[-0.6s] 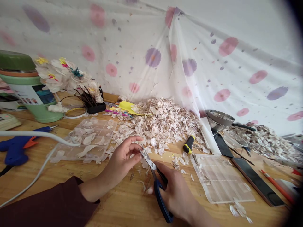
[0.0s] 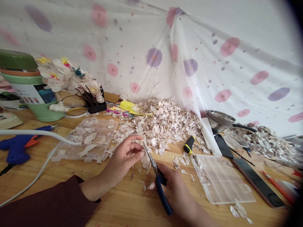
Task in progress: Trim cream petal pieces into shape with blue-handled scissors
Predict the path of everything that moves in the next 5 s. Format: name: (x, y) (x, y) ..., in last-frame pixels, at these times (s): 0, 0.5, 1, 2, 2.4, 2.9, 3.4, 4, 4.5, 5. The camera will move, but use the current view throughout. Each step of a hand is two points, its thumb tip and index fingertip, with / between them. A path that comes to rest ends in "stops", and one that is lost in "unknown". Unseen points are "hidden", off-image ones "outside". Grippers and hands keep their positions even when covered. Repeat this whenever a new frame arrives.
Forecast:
blue-handled scissors: (158, 177) (164, 172) (168, 171) (167, 168) (166, 170) (167, 171) (167, 177) (162, 177) stops
cream petal piece: (143, 148) (153, 170) (154, 171) (149, 168) (153, 171) (153, 170) (147, 160) (146, 156) (146, 154) (145, 153)
left hand: (145, 151)/(143, 140) (154, 166)/(151, 153) (152, 160)/(152, 152) (152, 162)/(150, 170) (154, 168)/(153, 173) (156, 169)/(154, 170) (149, 154)/(147, 156) (146, 153)/(148, 153) stops
right hand: (152, 183)/(150, 181) (151, 176)/(158, 165) (154, 173)/(159, 165) (157, 168)/(160, 165) (151, 177)/(160, 163) (152, 174)/(160, 163) (155, 180)/(162, 173) (159, 179)/(155, 159) (157, 181)/(155, 160) (157, 183)/(155, 159)

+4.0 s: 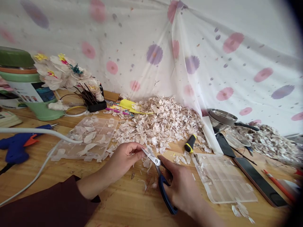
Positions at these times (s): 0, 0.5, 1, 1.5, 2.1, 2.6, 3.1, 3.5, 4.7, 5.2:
blue-handled scissors: (162, 177) (162, 176) (162, 177) (162, 177) (162, 173) (166, 167) (169, 169) (166, 168) hidden (172, 174)
cream petal piece: (146, 156) (146, 154) (146, 152) (145, 151) (146, 152) (153, 167) (155, 169) (151, 171) (82, 131) hidden
left hand: (147, 152)/(148, 153) (147, 152)/(148, 151) (145, 152)/(146, 151) (146, 152)/(147, 153) (146, 152)/(146, 153) (153, 161)/(153, 164) (152, 157)/(152, 158) (153, 166)/(153, 160) (86, 134)/(87, 128) unknown
right hand: (160, 178)/(156, 159) (158, 180)/(156, 159) (157, 182)/(156, 158) (163, 181)/(158, 176) (161, 178)/(159, 177) (152, 175)/(160, 161) (155, 173)/(162, 162) (152, 173)/(158, 163) unknown

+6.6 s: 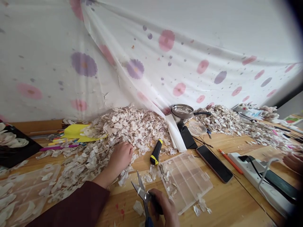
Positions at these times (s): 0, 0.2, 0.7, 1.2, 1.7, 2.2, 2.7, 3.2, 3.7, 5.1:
blue-handled scissors: (147, 203) (146, 204) (145, 203) (147, 203) (143, 177) (124, 187) (129, 182) (127, 187) (125, 185) (126, 188)
cream petal piece: hidden hidden hidden (129, 152) (117, 178) (114, 189) (115, 180) (118, 187) (116, 190) (115, 188)
left hand: (131, 148)/(134, 152) (129, 148)/(130, 149) (135, 150)/(136, 154) (128, 151)/(128, 153) (117, 180)/(115, 179) (110, 194)/(111, 188) (111, 182)/(112, 174) (115, 190)/(116, 178) (115, 189)/(117, 182) (115, 189)/(116, 178)
right hand: (153, 205)/(143, 195) (152, 208)/(144, 194) (151, 205)/(144, 193) (144, 221)/(147, 191) (132, 185)/(140, 166) (115, 192)/(122, 175) (119, 189)/(127, 173) (117, 195)/(123, 178) (116, 198)/(121, 181) (112, 195)/(123, 178)

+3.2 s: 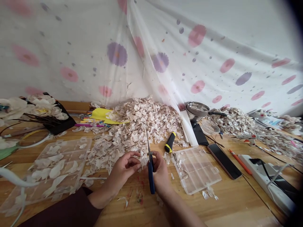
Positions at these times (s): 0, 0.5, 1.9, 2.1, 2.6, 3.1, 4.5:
blue-handled scissors: (151, 163) (150, 161) (151, 164) (149, 166) (150, 164) (148, 164) (148, 169)
cream petal piece: (143, 162) (143, 164) (142, 162) (140, 163) (143, 167) (142, 166) (133, 152)
left hand: (142, 164)/(140, 156) (142, 163)/(141, 159) (143, 163)/(140, 155) (140, 159)/(137, 150) (145, 167)/(143, 155) (145, 171)/(144, 156) (131, 148)/(128, 138)
right hand: (144, 168)/(147, 156) (143, 169)/(146, 158) (141, 166)/(148, 156) (139, 168)/(145, 159) (144, 169)/(148, 157) (144, 169)/(146, 158) (139, 172)/(141, 163)

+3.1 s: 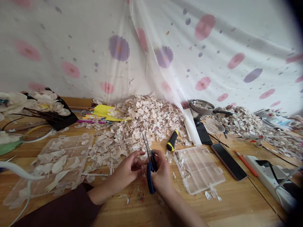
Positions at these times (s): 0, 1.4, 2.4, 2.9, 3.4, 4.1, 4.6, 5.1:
blue-handled scissors: (150, 163) (149, 167) (143, 175) (142, 175) (148, 164) (154, 161) (144, 173) (142, 173)
cream petal piece: (144, 165) (134, 149) (126, 147) (125, 148) (134, 148) (143, 158) (132, 148) (133, 148)
left hand: (146, 169)/(145, 154) (133, 146)/(130, 136) (126, 152)/(130, 137) (125, 152)/(129, 137) (132, 151)/(133, 142) (141, 157)/(139, 151) (132, 146)/(128, 138) (132, 148)/(130, 140)
right hand: (146, 168)/(148, 156) (140, 170)/(143, 161) (137, 187)/(139, 173) (136, 185)/(139, 178) (137, 170)/(140, 166) (142, 165)/(146, 160) (134, 182)/(142, 175) (134, 181)/(139, 175)

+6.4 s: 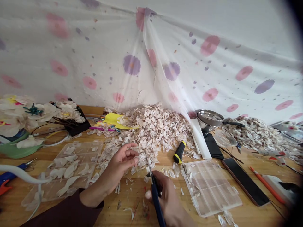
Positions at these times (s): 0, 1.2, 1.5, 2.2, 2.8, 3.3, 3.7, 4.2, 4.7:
blue-handled scissors: (154, 184) (156, 182) (154, 182) (162, 180) (150, 187) stops
cream petal piece: (141, 157) (143, 160) (144, 163) (153, 174) (142, 161) (141, 160) stops
left hand: (140, 157)/(137, 145) (141, 160)/(138, 157) (144, 164)/(140, 159) (154, 179)/(150, 171) (142, 162)/(139, 158) (144, 162)/(140, 159) (144, 163)/(141, 159) (143, 161)/(141, 160) (140, 161)/(139, 161)
right hand: (142, 191)/(146, 186) (151, 183)/(147, 174) (143, 186)/(147, 178) (153, 181)/(157, 172) (142, 192)/(148, 183) (141, 193)/(146, 185) (141, 192)/(145, 187) (141, 191)/(145, 190) (142, 193)/(148, 192)

